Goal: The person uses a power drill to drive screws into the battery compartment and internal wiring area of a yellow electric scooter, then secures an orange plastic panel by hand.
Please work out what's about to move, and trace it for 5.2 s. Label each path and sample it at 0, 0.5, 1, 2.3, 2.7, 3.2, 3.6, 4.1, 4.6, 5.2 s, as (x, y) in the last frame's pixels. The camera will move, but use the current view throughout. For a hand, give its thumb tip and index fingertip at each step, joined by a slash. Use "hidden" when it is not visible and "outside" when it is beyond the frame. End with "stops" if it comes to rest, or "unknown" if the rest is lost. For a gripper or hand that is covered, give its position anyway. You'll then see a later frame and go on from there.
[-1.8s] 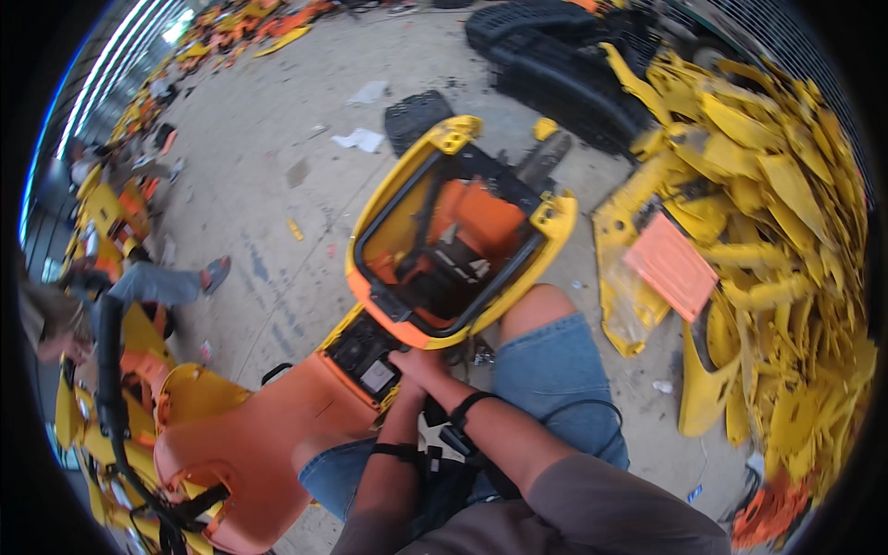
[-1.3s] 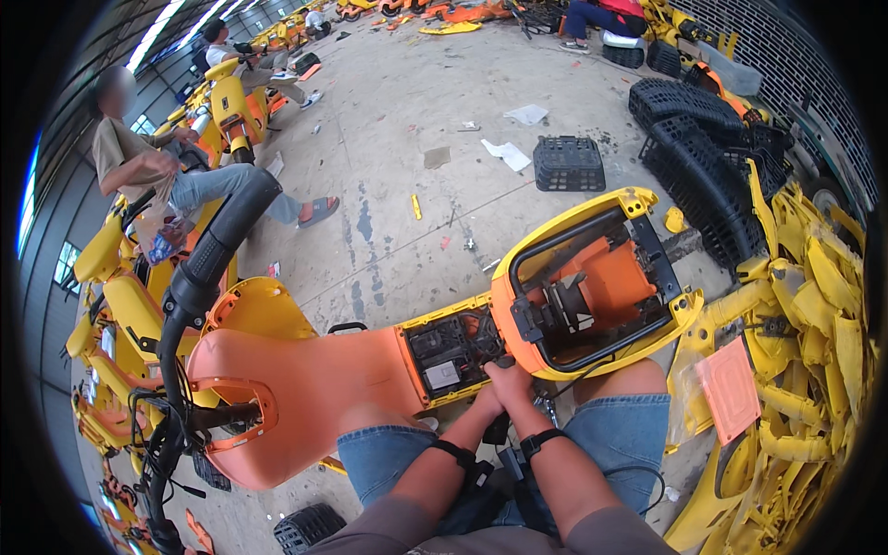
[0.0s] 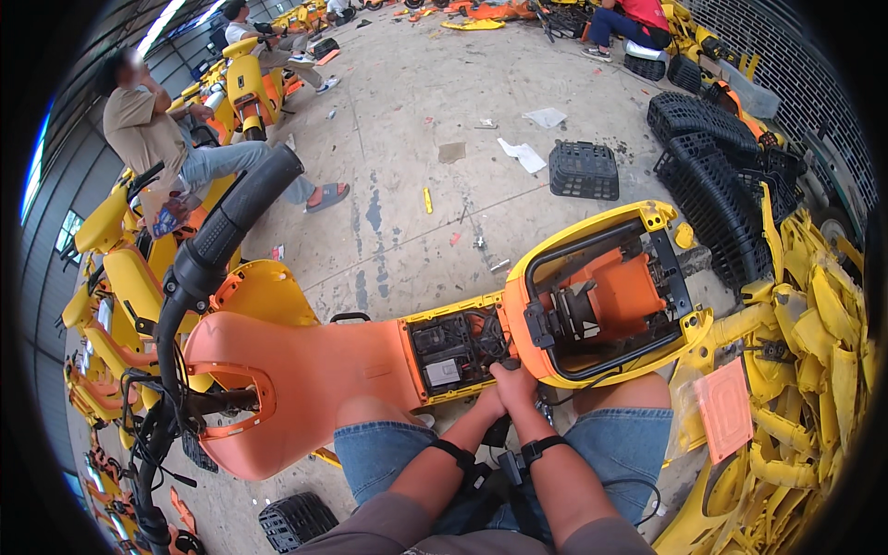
black cordless power drill: (509, 365) (507, 370) (514, 375) (518, 383) (519, 379) (520, 378) (521, 377) (521, 378) hidden hidden
left hand: (520, 395)/(518, 389) (516, 400)/(511, 394) (507, 408)/(501, 402) (501, 400)/(496, 401) (501, 399)/(495, 399) (499, 399)/(493, 399) (499, 399)/(493, 399) (500, 399)/(494, 398) (499, 396)/(490, 394) (502, 384)/(493, 386)
right hand: (493, 368)/(516, 359) (494, 370)/(514, 361) (501, 373)/(514, 372) (514, 382)/(523, 378) (513, 373)/(522, 371) (511, 371)/(519, 370) (510, 370)/(519, 370) (511, 370)/(519, 369) (498, 366)/(512, 370) (478, 357)/(496, 360)

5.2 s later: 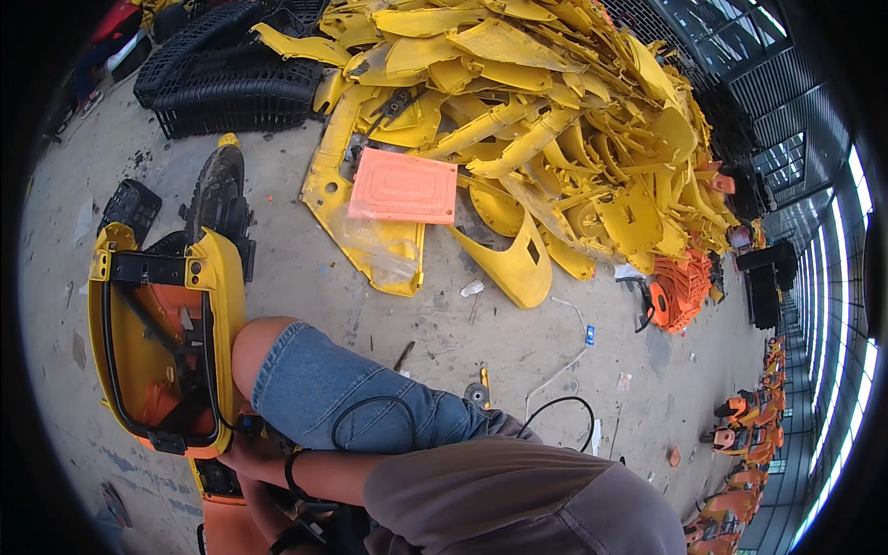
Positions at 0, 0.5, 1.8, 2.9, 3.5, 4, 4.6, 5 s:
black cordless power drill: hidden hidden (253, 432) (242, 430) (235, 462) (241, 469) (244, 469) (236, 488)
left hand: (261, 436)/(264, 441) (260, 447)/(262, 451) (270, 448)/(277, 447) (265, 445)/(268, 443) (260, 459)/(258, 455) (263, 462)/(263, 460) (263, 461)/(269, 460) (258, 486)/(261, 483)
right hand: (224, 462)/(234, 438) (229, 466)/(239, 448) (245, 428)/(244, 419) (226, 413)/(233, 422) (255, 404)/(260, 416) (249, 415)/(247, 423) (256, 421)/(251, 428) (251, 430)/(249, 435)

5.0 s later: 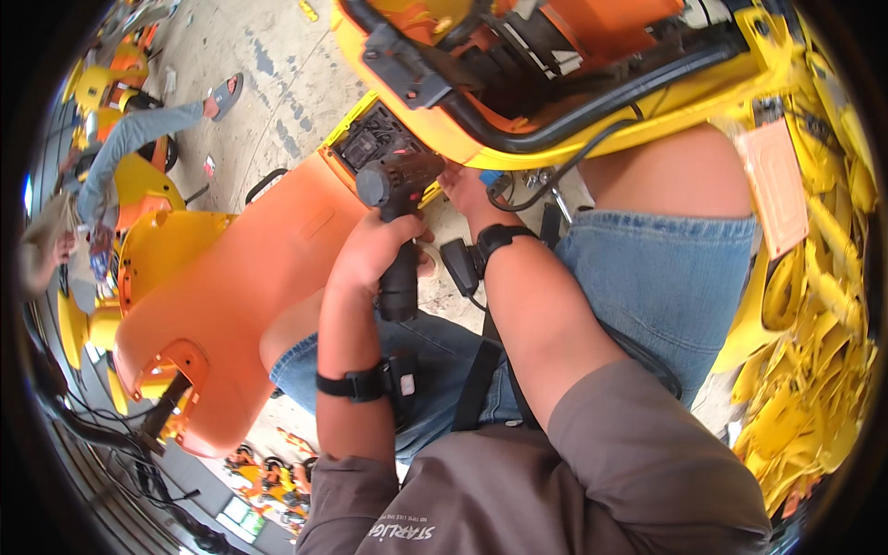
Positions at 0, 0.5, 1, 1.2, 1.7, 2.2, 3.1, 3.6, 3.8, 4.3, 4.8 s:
black cordless power drill: (394, 191) (258, 210) (287, 192) (297, 168) (351, 103) (365, 107) (403, 118) (407, 100) (371, 73) (386, 82) (383, 84)
left hand: (425, 219)/(428, 216) (293, 231)/(302, 211) (310, 203)/(323, 192) (327, 179)/(340, 173) (377, 112)/(388, 113) (392, 116)/(403, 115) (417, 146)/(418, 138) (399, 132)/(403, 123) (385, 109)/(391, 114) (390, 119)/(391, 123) (392, 121)/(394, 124)
right hand: (461, 151)/(451, 152) (399, 200)/(390, 197) (321, 133)/(334, 136) outside (361, 28)/(425, 23) (361, 34)/(419, 32) (365, 35)/(417, 30) (354, 32)/(404, 28) stops

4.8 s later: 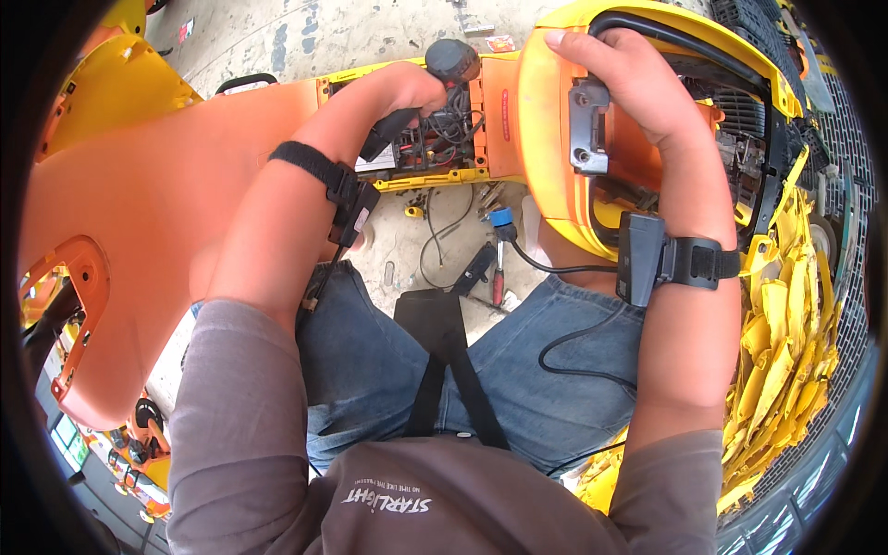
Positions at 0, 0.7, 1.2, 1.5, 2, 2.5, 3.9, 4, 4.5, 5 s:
black cordless power drill: (450, 68) (444, 65) (443, 61) (442, 61) (446, 63) (439, 60) (439, 59) (433, 57) (335, 11) (277, 100)
left hand: (432, 106)/(428, 109) (431, 107)/(430, 109) (427, 102)/(423, 105) (427, 100)/(424, 103) (427, 103)/(422, 108) (431, 102)/(425, 106) (433, 100)/(428, 105) (427, 101)/(422, 106) (343, 66)/(371, 50) (307, 252)/(371, 141)
right hand: (548, 40)/(560, 62) (547, 40)/(556, 62) (549, 40)/(558, 59) (550, 42)/(561, 61) (551, 40)/(559, 61) (551, 38)/(560, 61) (554, 43)/(559, 63) (550, 47)/(555, 63) (568, 46)/(579, 90) outside/(551, 8)

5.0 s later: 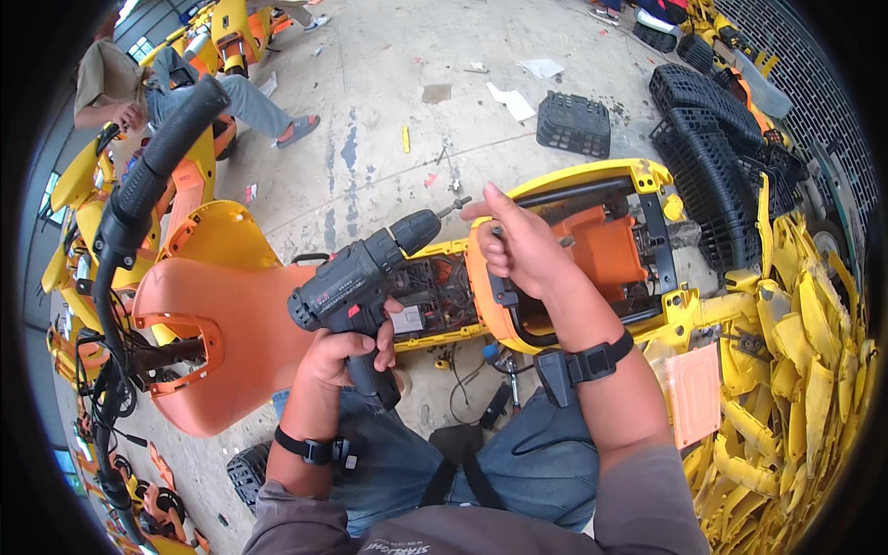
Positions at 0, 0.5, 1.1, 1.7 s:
black cordless power drill: (354, 284) (374, 309) (325, 286) (293, 283)
left hand: (367, 348)/(394, 305) (388, 364)/(416, 324) (348, 333)/(369, 292) (321, 324)/(336, 284)
right hand: (491, 190)/(468, 223) (477, 206)/(462, 233) (451, 230)/(456, 232) (447, 223)/(458, 221)

